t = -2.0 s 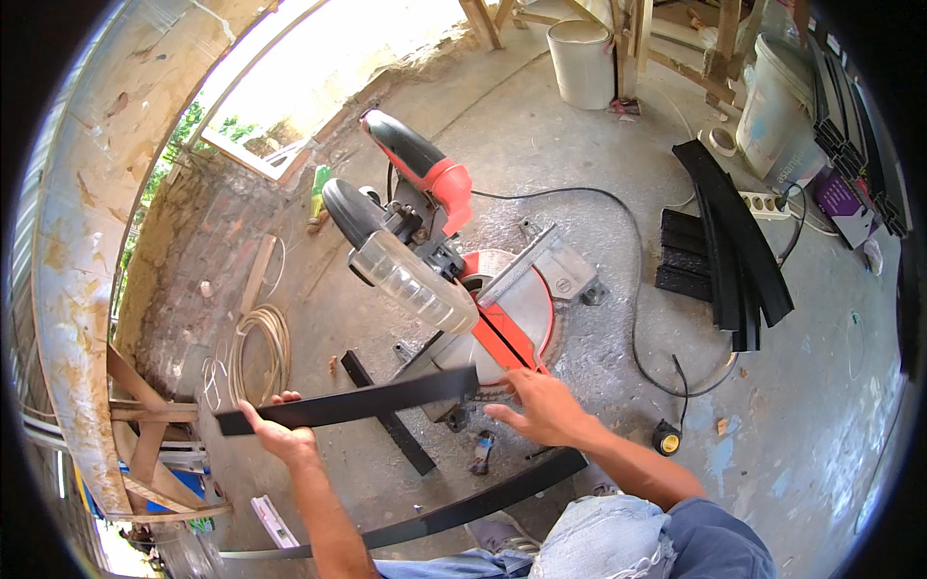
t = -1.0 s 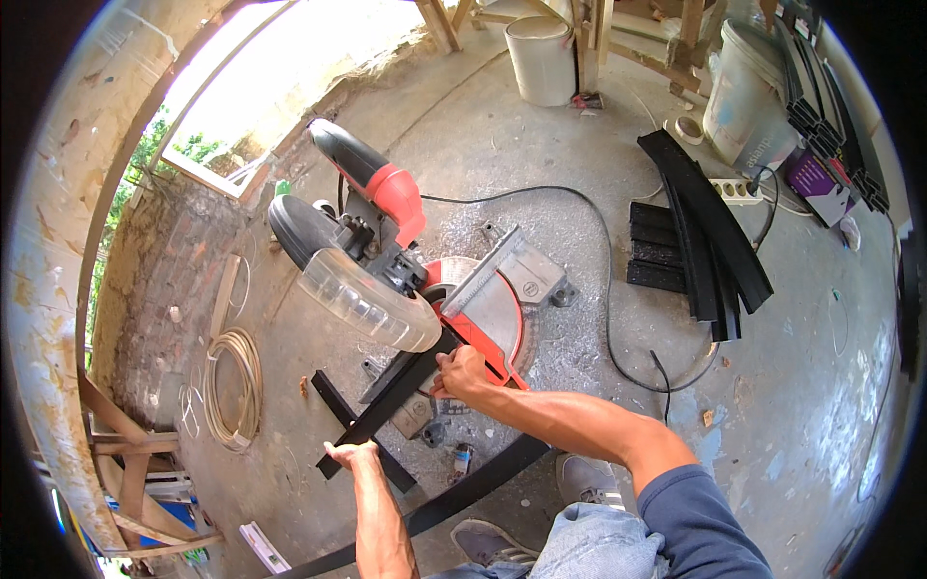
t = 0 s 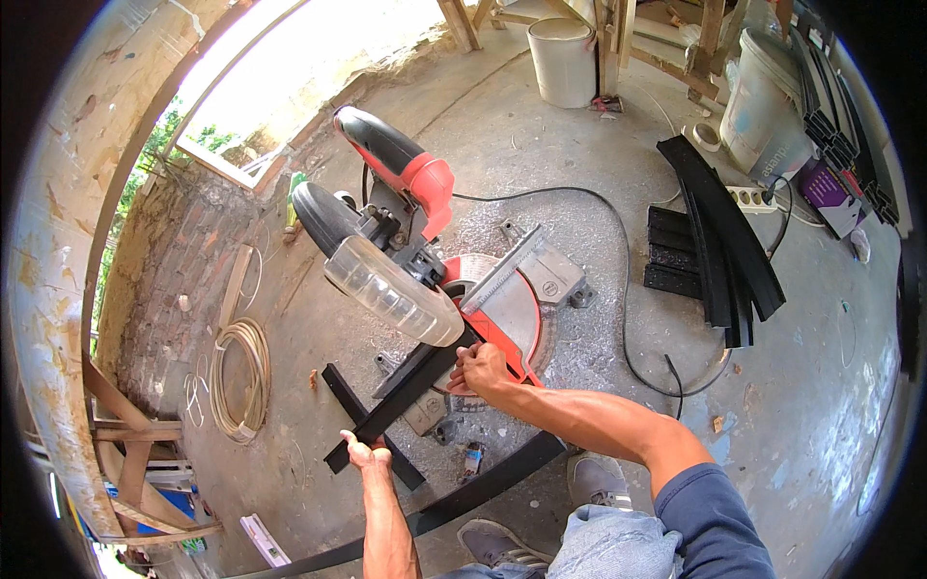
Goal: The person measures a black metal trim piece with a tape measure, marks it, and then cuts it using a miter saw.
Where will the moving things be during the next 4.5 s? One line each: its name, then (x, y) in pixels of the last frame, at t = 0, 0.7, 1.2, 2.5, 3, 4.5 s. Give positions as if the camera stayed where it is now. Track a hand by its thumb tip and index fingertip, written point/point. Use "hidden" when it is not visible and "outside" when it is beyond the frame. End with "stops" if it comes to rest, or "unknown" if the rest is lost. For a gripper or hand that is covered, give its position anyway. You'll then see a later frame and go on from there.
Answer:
red and black miter saw: (391, 239) (391, 239) (393, 226) (486, 286) (469, 283) (447, 291)
left hand: (335, 430)/(351, 423) (456, 374)/(450, 357) (461, 368)/(454, 350) (472, 361)/(468, 346) (475, 357)/(467, 344) (469, 363)/(460, 348)
right hand: (456, 346)/(458, 361) (447, 331)/(464, 345) (371, 138)/(399, 141) (578, 309)/(572, 260) (556, 275)/(551, 228) (518, 202)/(514, 260)

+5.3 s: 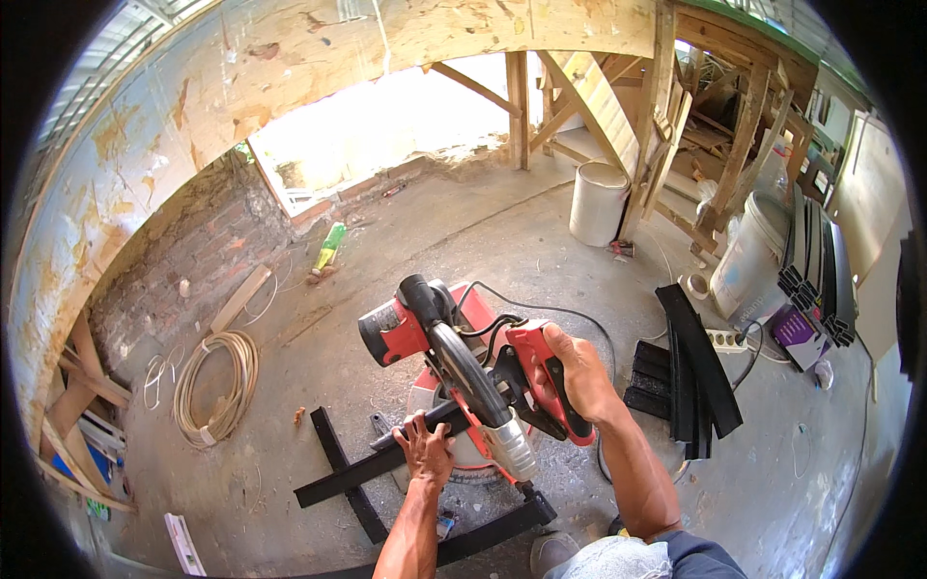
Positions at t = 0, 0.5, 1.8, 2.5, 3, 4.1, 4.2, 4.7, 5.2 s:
right hand: (553, 323)/(539, 364) (551, 326)/(532, 361) (554, 330)/(540, 368) (560, 331)/(539, 370) (566, 332)/(543, 372) (572, 336)/(549, 376) (571, 336)/(549, 376) (575, 346)/(552, 381) (586, 381)/(558, 404)

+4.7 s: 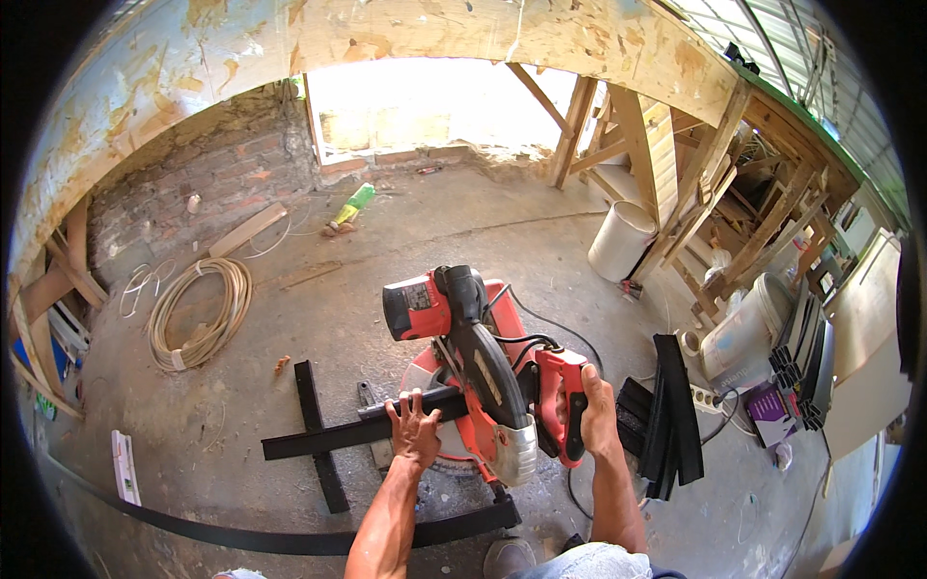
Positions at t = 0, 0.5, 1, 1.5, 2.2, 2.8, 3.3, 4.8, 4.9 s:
short black metal trim piece: (359, 431) (360, 432) (360, 429) (380, 422) (333, 414) (210, 409) (210, 399) (171, 417) (179, 420)
black and yellow tape measure: hidden hidden hidden (601, 550) (573, 542) (648, 477) (288, 450) (170, 527) (168, 539)
red and black miter saw: (488, 368) (487, 372) (491, 341) (486, 299) (480, 295) stops
left hand: (436, 427)/(439, 412) (438, 428)/(438, 414) (436, 427)/(437, 410) (394, 423)/(373, 409) (275, 403)/(293, 407) (162, 355)/(191, 339) (257, 414)/(264, 392) (120, 424)/(170, 378) (130, 424)/(182, 377)
right hand: (595, 365)/(561, 392) (594, 399)/(558, 416) (568, 319)/(556, 344) (539, 239)/(528, 258) (552, 547)/(576, 519) (623, 498)/(618, 470) (296, 457)/(294, 379) (361, 460)/(340, 422) (336, 478)/(318, 441)

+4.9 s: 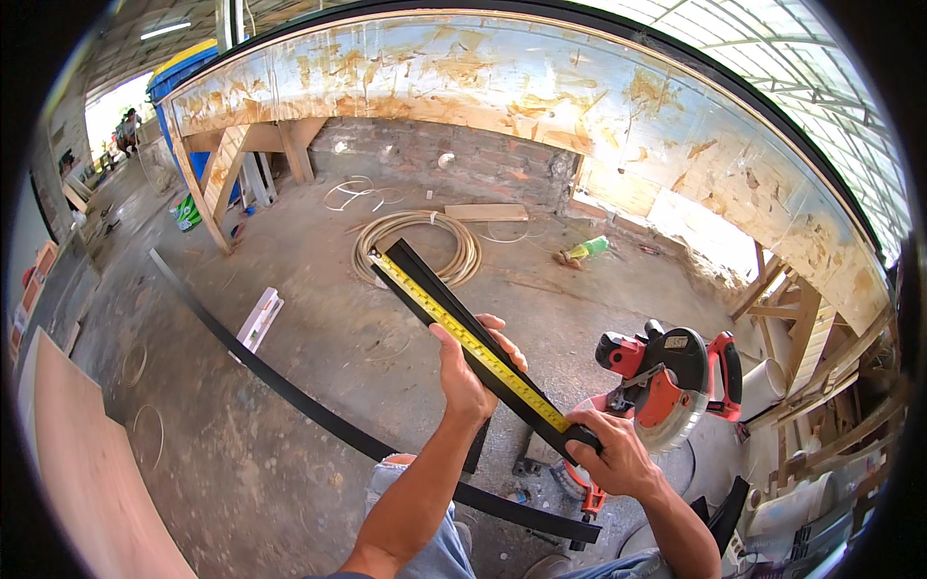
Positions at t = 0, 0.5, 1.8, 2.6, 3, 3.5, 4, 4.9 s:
short black metal trim piece: (478, 352) (463, 363) (418, 362) (419, 361) (411, 354) (403, 346) (467, 375) (661, 568)
black and yellow tape measure: (582, 440) (589, 437) (634, 421) (628, 421) (616, 423) (548, 455) (545, 483) (542, 493)
left hand: (421, 327)/(496, 324) (386, 317)/(453, 310) (307, 298)/(340, 290) (307, 298)/(343, 291) (298, 295)/(354, 279) (333, 278)/(379, 272) (402, 288)/(452, 294) (556, 474)/(553, 465)
right hand: (574, 446)/(574, 418) (577, 446)/(579, 418) (609, 433)/(617, 397) (607, 431)/(613, 399) (596, 432)/(602, 398) (534, 464)/(544, 450) (538, 477)/(549, 479) outside

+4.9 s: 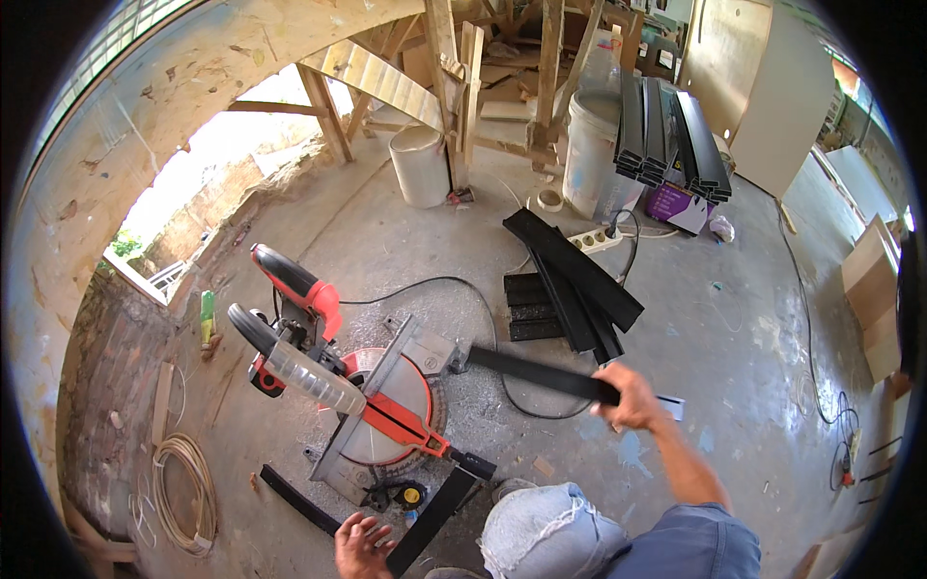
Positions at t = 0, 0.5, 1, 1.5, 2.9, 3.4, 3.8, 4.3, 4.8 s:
short black metal trim piece: (565, 381) (584, 258) stops
long black metal trim piece: (427, 524) (427, 524) (427, 524) (427, 524) (376, 536) (367, 461) (369, 449) (366, 450) (359, 455)
left hand: (352, 527)/(353, 511) (239, 572)/(247, 556) outside/(243, 561) outside/(233, 574) outside (325, 522)/(330, 519) (331, 502)/(338, 503) (335, 495)/(348, 500) (338, 505)/(354, 513)
right hand: (596, 408)/(597, 378) (587, 274)/(599, 253) (575, 272)/(587, 251) (559, 327)/(563, 312) (475, 374)/(472, 375) (499, 255)/(499, 266) (492, 247)/(501, 257) (495, 238)/(504, 257) (501, 256)/(496, 273)

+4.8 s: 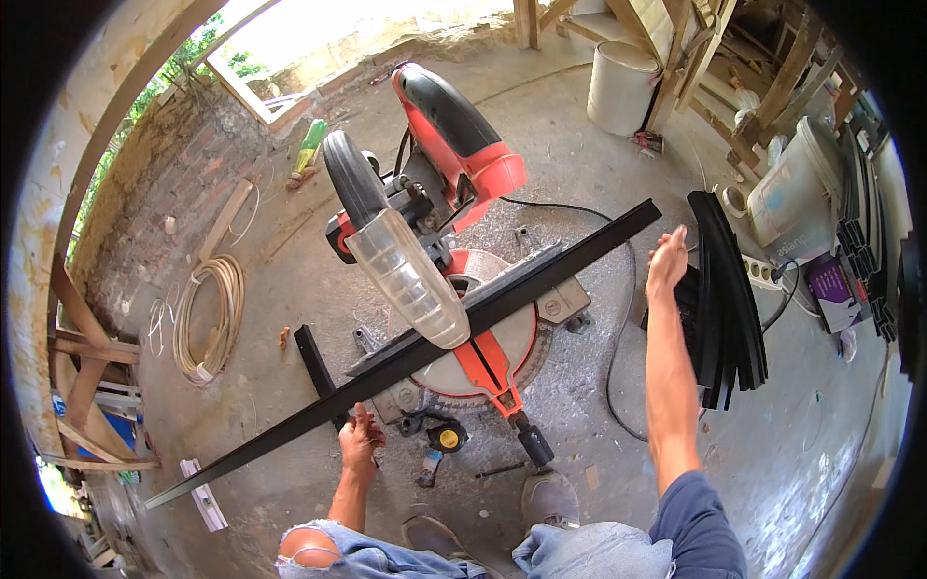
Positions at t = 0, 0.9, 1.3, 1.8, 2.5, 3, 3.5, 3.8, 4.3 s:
black and yellow tape measure: (448, 436) (387, 451) (391, 448) (301, 433) (307, 431) (309, 434) (309, 436) (309, 436) hidden
black marker pen: (500, 470) (500, 470) (500, 470) (500, 470) (500, 470) (500, 470) (496, 477) (521, 322) (496, 305)
left hand: (356, 408)/(368, 420) (409, 467)/(395, 427) (404, 462)/(390, 426) (314, 429)/(309, 425) (319, 426)/(316, 428) stops
right hand: (665, 229)/(648, 243) (392, 484)/(399, 437) (402, 456)/(406, 434) (642, 230)/(641, 232) (654, 214)/(652, 216) (522, 465)/(517, 459) (490, 469)/(489, 460) (512, 318)/(516, 322) (472, 323)/(468, 320)

